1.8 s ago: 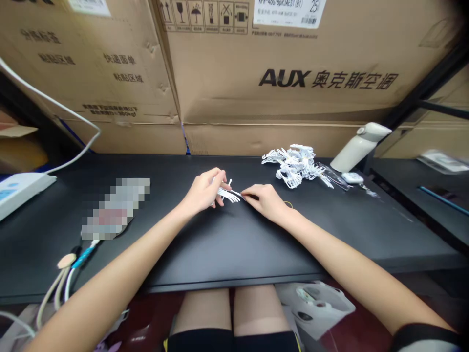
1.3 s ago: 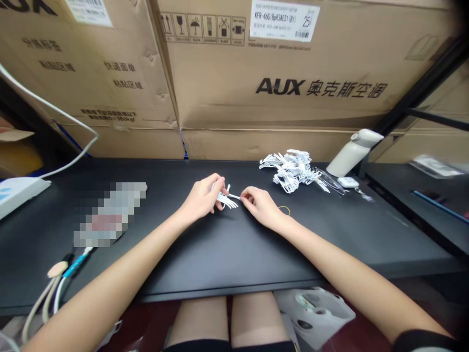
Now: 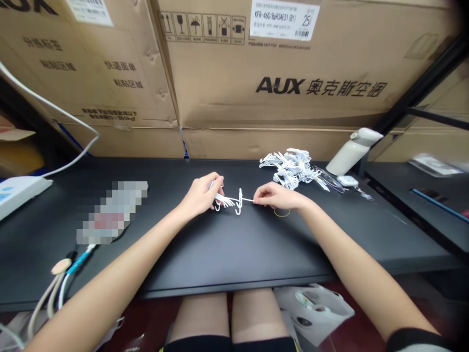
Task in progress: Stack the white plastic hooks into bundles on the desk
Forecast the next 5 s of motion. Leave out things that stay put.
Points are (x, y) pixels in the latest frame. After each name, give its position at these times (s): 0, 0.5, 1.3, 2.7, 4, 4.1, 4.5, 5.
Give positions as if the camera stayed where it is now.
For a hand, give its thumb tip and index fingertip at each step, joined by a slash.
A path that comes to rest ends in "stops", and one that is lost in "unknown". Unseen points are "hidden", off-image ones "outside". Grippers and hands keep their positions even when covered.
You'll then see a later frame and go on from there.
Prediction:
white plastic hook: (241, 199) (250, 170) (232, 180) (226, 189) hidden hidden hidden hidden
left hand: (226, 180)/(224, 189) (220, 176)/(219, 181) (224, 175)/(224, 183) (225, 175)/(229, 175) (227, 176)/(227, 184) stops
right hand: (255, 204)/(256, 206) (260, 181)/(261, 182) (244, 192)/(244, 193) (241, 196)/(240, 197) (239, 203)/(238, 206) (239, 204)/(238, 208) (239, 200)/(239, 204) (236, 207)/(234, 211)

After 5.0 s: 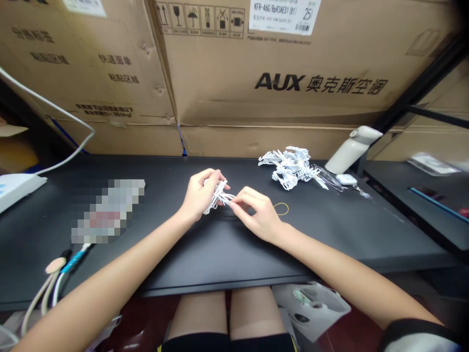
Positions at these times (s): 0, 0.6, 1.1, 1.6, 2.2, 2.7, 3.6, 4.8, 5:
bundle of white plastic hooks: (220, 196) (221, 202) (221, 207) (222, 208) (227, 202) (231, 197) (230, 198) (231, 194) (232, 195)
left hand: (225, 171)/(224, 182) (232, 175)/(233, 187) (236, 181)/(234, 192) (236, 183)/(234, 196) (238, 179)/(239, 185) (242, 194)/(242, 194) (241, 192)/(243, 198) (241, 187)/(242, 191) (242, 189)/(243, 190)
right hand: (235, 206)/(232, 210) (231, 207)/(229, 210) (230, 206)/(231, 209) (231, 202)/(231, 217) (234, 202)/(237, 215) (239, 195)/(243, 209) (245, 197)/(251, 210) (247, 191)/(245, 199) (245, 192)/(243, 200)

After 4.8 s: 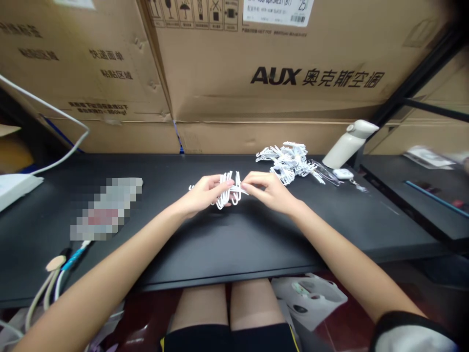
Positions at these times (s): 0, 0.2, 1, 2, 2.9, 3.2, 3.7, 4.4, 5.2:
left hand: (237, 183)/(239, 187) (239, 185)/(240, 186) (239, 185)/(242, 192) (235, 183)/(239, 186) (237, 181)/(242, 180) (236, 180)/(241, 181) (236, 182)/(239, 182) (234, 180)/(236, 172) (235, 180)/(233, 181)
right hand: (244, 187)/(242, 195) (242, 188)/(239, 196) (239, 188)/(244, 196) (241, 181)/(244, 193) (243, 181)/(241, 188) (243, 184)/(241, 189) (241, 184)/(240, 190) (238, 190)/(236, 190) (234, 195)/(233, 194)

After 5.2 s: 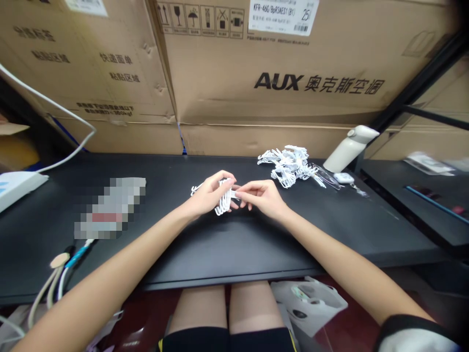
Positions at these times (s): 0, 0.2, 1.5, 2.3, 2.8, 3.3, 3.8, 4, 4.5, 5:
bundle of white plastic hooks: (225, 198) (218, 187) (220, 190) (224, 193) (224, 193) (225, 196) (220, 190) (222, 195) (203, 173) (204, 173)
white plastic hook: hidden (230, 197) (243, 177) (232, 189) hidden hidden hidden hidden hidden hidden
white plastic hook: hidden hidden hidden hidden hidden hidden hidden hidden (219, 191) (229, 187)
left hand: (238, 181)/(235, 183) (226, 168)/(224, 170) (230, 176)/(229, 176) (234, 179)/(236, 173) (235, 180)/(233, 176) (236, 186)/(237, 181) (231, 178)/(231, 174) (234, 180)/(233, 176) (206, 156)/(210, 152) (204, 157)/(209, 154)
right hand: (237, 196)/(236, 195) (249, 175)/(244, 179) (254, 184)/(254, 187) (246, 193)/(244, 194) (239, 190)/(244, 193) (231, 204)/(236, 196) (234, 198)/(228, 189) (234, 195)/(227, 189) (237, 189)/(234, 177) (241, 196)/(233, 195)

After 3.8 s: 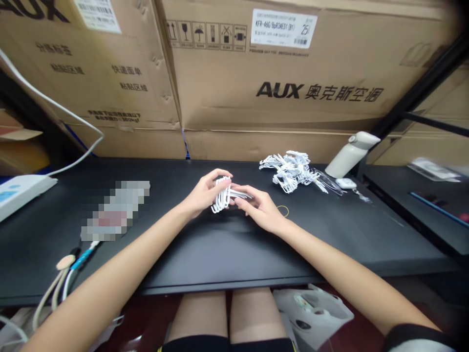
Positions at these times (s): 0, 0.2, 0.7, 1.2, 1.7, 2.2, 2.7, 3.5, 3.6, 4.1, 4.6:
bundle of white plastic hooks: (223, 195) (225, 199) (206, 178) (207, 178) (221, 193) (221, 192) (221, 194) (222, 195) (222, 196) (226, 199) (228, 200)
white plastic hook: hidden hidden (221, 196) (232, 192) (252, 170) (240, 183) (236, 187) (235, 188) (235, 188) (234, 196) hidden
left hand: (234, 183)/(233, 179) (236, 185)/(236, 181) (209, 161)/(213, 158) (208, 162)/(212, 159) (232, 179)/(232, 177) (230, 178)/(230, 175) (231, 180)/(230, 177) (231, 181)/(230, 179) (230, 180)/(230, 178) (235, 185)/(237, 182) (238, 188)/(241, 185)
right hand: (236, 202)/(230, 193) (236, 200)/(229, 194) (240, 194)/(236, 182) (243, 201)/(235, 199) (261, 179)/(257, 180) (251, 189)/(248, 190) (249, 192)/(249, 189) (247, 194)/(247, 190) (246, 194)/(246, 191) (243, 197)/(237, 196) (237, 204)/(235, 200)

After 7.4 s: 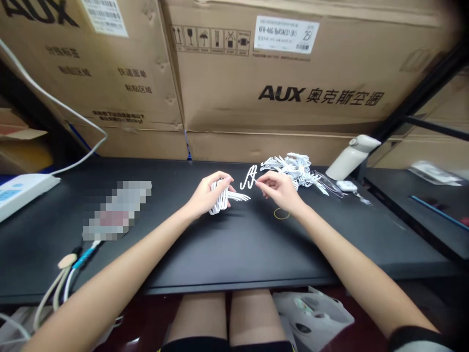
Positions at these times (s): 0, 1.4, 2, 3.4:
bundle of white plastic hooks: (221, 198) (225, 205) (224, 204) (229, 208)
pair of white plastic hooks: (250, 177) (237, 200) hidden hidden
left hand: (232, 178)/(232, 182) (236, 186)/(237, 187) (235, 187)/(235, 189) (239, 192)/(238, 193)
right hand: (256, 185)/(257, 186) (245, 207)/(243, 210) (247, 195)/(240, 200) (238, 205)/(238, 195)

